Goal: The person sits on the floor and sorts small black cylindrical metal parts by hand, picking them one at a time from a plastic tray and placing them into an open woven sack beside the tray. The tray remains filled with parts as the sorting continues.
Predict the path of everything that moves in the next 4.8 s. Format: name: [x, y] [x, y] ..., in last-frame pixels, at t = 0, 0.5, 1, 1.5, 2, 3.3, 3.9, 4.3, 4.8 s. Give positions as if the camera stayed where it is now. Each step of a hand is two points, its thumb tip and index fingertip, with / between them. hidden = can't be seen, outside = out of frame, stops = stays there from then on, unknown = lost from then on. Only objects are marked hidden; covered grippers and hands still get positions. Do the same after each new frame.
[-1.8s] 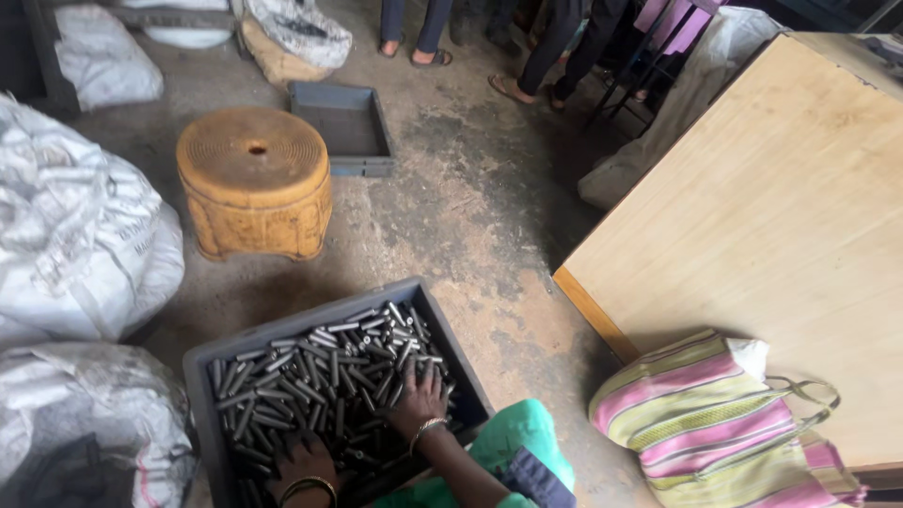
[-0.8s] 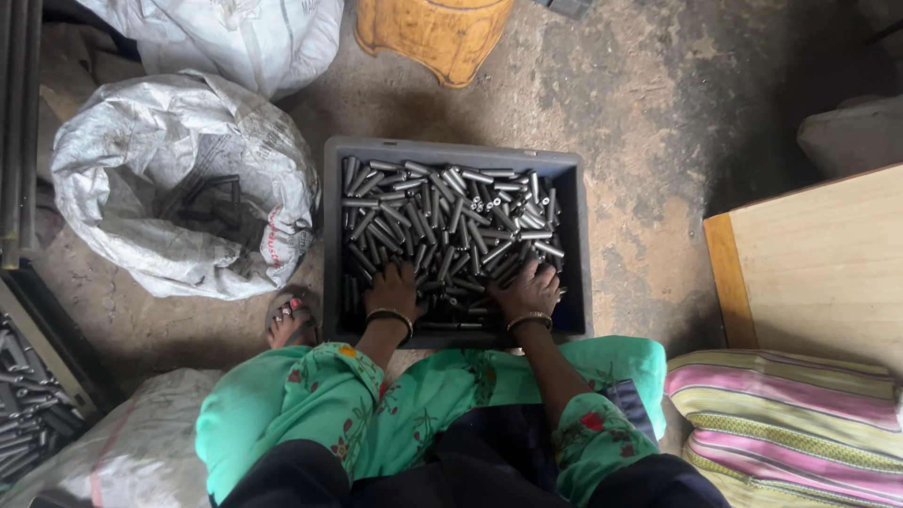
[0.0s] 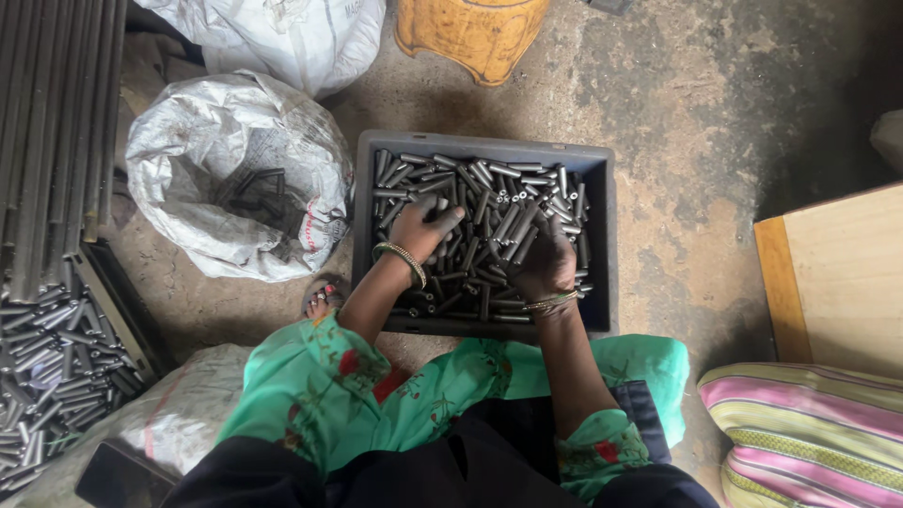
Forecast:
handful of metal tubes: [439, 210] [439, 190] [405, 146] [355, 159] [385, 178] [426, 193] [492, 198] [362, 151] hidden
left hand: [461, 211]/[452, 215] [446, 171]/[452, 184] [411, 128]/[410, 130] [359, 137]/[370, 140] [367, 150]/[381, 160] [424, 164]/[426, 166] [488, 186]/[492, 193] [426, 146]/[401, 115] [475, 236]/[436, 200]
right hand: [557, 216]/[525, 202] [561, 216]/[518, 202] [424, 181]/[395, 181] [515, 232]/[523, 221] [443, 228]/[482, 177] [475, 261]/[472, 244] [498, 210]/[468, 208] [397, 164]/[383, 159] [504, 246]/[537, 211]

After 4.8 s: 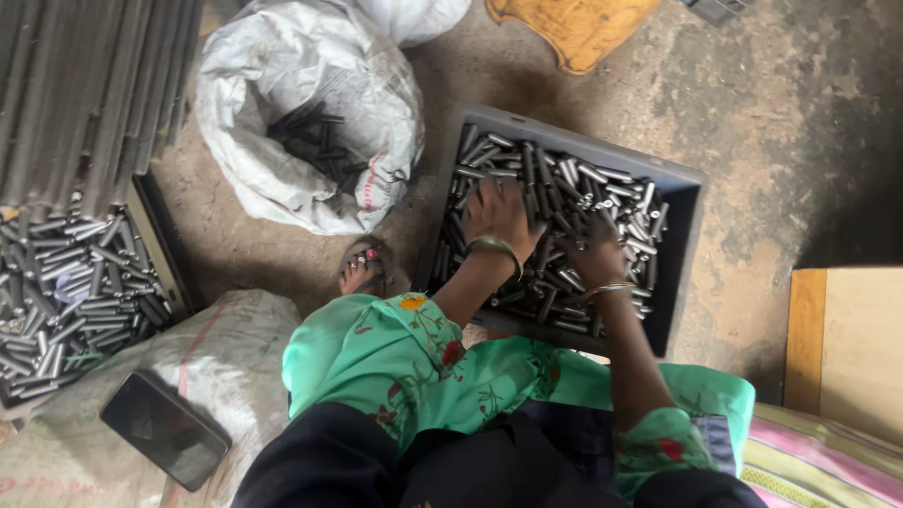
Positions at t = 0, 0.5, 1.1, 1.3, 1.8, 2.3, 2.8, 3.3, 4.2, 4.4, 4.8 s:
handful of metal tubes: hidden hidden hidden hidden [516, 212] [540, 174] [470, 143] [477, 164] [546, 209] [563, 213] [462, 120]
handful of metal tubes: hidden hidden hidden hidden hidden hidden hidden hidden [570, 234] [533, 213] [435, 156]
left hand: [541, 229]/[509, 184] [506, 311]/[487, 260] [485, 272]/[481, 260] [495, 259]/[480, 251] [521, 178]/[527, 187] [552, 151]/[555, 165] [441, 99]/[458, 103] [458, 118]/[471, 133] [559, 211]/[553, 196] [565, 221]/[565, 208] [523, 121]/[504, 83]
right hand: [557, 242]/[596, 214] [520, 249]/[557, 216] [575, 208]/[564, 204] [610, 219]/[585, 206] [625, 218]/[577, 206] [549, 208]/[530, 207] [519, 163]/[516, 148] [509, 234]/[562, 201] [597, 210]/[572, 201] [560, 193]/[536, 187] [454, 140]/[437, 136]

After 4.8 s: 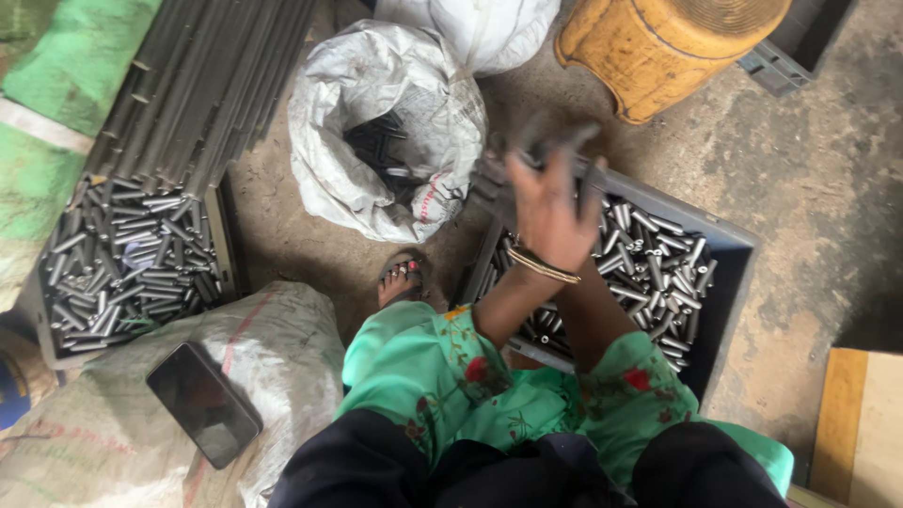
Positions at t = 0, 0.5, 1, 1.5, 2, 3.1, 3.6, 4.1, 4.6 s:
left hand: [603, 164]/[590, 127] [561, 256]/[542, 203] [522, 252]/[522, 204] [520, 258]/[521, 232] [552, 248]/[534, 241] [562, 170]/[547, 137] [522, 298]/[519, 259] [510, 314]/[511, 267] [511, 287]/[512, 271]
right hand: [516, 171]/[498, 165] [559, 249]/[602, 200] [542, 248]/[563, 211] [555, 265]/[572, 242] [614, 261]/[612, 252] [550, 186]/[539, 171] [529, 320]/[562, 264] [531, 298]/[530, 272] [567, 265]/[577, 258]

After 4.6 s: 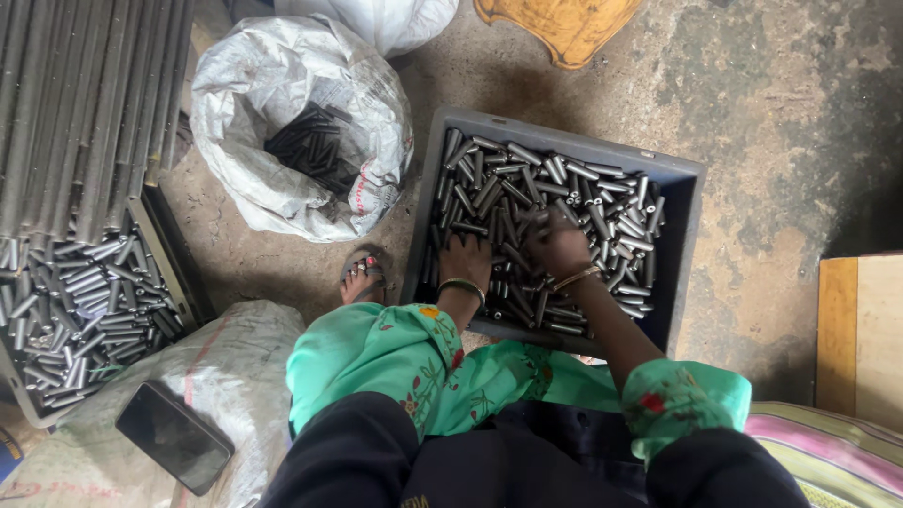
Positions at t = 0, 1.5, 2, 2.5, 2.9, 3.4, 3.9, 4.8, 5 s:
handful of metal tubes: hidden hidden hidden hidden hidden [484, 195] [484, 166] [440, 117] [432, 126]
left hand: [480, 262]/[478, 247] [483, 109]/[437, 91] [495, 228]/[492, 208] [460, 246]/[462, 225] [442, 231]/[441, 224] [493, 198]/[493, 199] [495, 165]/[488, 157] [448, 118]/[435, 105] [442, 122]/[441, 114]
right hand: [530, 230]/[540, 221] [466, 116]/[446, 114] [508, 241]/[564, 205] [476, 222]/[528, 189] [492, 225]/[510, 184] [556, 228]/[551, 218] [581, 240]/[563, 214] [457, 130]/[440, 127] [529, 196]/[542, 184]

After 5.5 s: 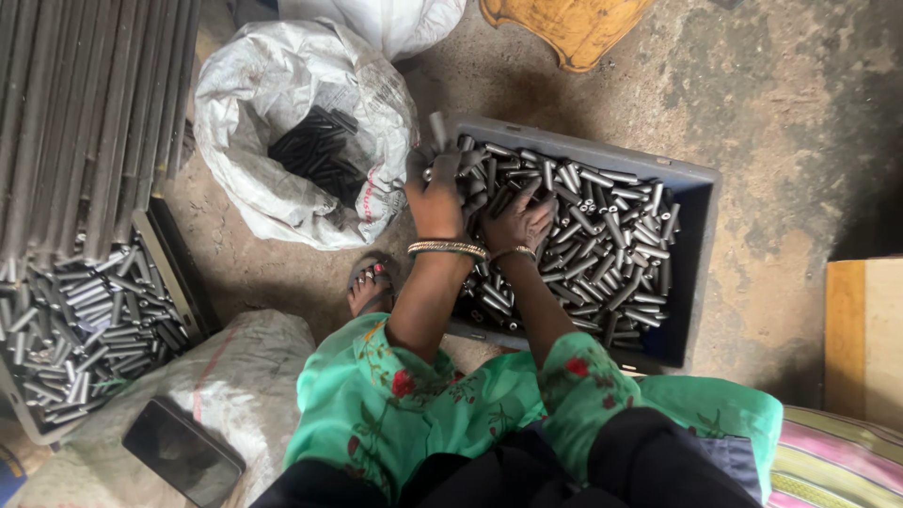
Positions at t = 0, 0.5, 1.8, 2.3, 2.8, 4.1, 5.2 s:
handful of metal tubes: [449, 158] [458, 164] [496, 172] [427, 119] [434, 137] [457, 150] [501, 166]
left hand: [451, 153]/[449, 147] [462, 160]/[456, 157] [499, 180]/[483, 164] [438, 118]/[420, 107] [445, 133]/[437, 129] [468, 145]/[462, 148] [516, 154]/[512, 134]
right hand: [476, 200]/[546, 166] [479, 226]/[498, 195] [625, 208]/[564, 183] [438, 125]/[422, 123] [544, 256]/[581, 211] [476, 266]/[490, 241] [514, 167]/[489, 160]

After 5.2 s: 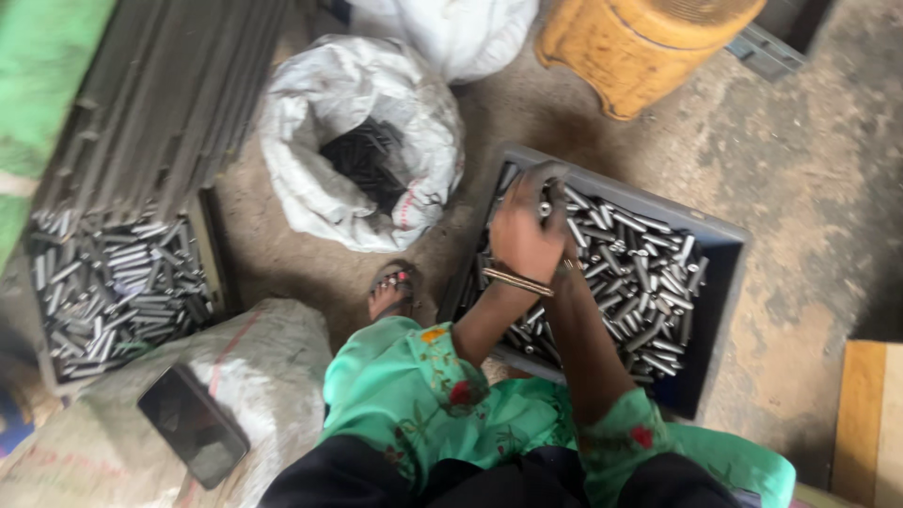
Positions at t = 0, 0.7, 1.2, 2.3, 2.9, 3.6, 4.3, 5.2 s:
handful of metal tubes: hidden hidden hidden [587, 279] [568, 259] hidden hidden hidden
handful of metal tubes: hidden hidden hidden [517, 219] [544, 197] hidden hidden hidden
left hand: [562, 189]/[561, 170] [544, 290]/[541, 269] [531, 323]/[507, 276] [533, 224]/[530, 223] [570, 179]/[554, 188] [470, 110]/[419, 89] [548, 313]/[522, 254] [524, 308]/[506, 265]
right hand: [551, 201]/[527, 191] [625, 260]/[670, 241] [571, 285]/[610, 264] [620, 259]/[602, 243] [599, 237]/[557, 224] [482, 98]/[446, 111] [547, 332]/[567, 274] [557, 279]/[573, 258]

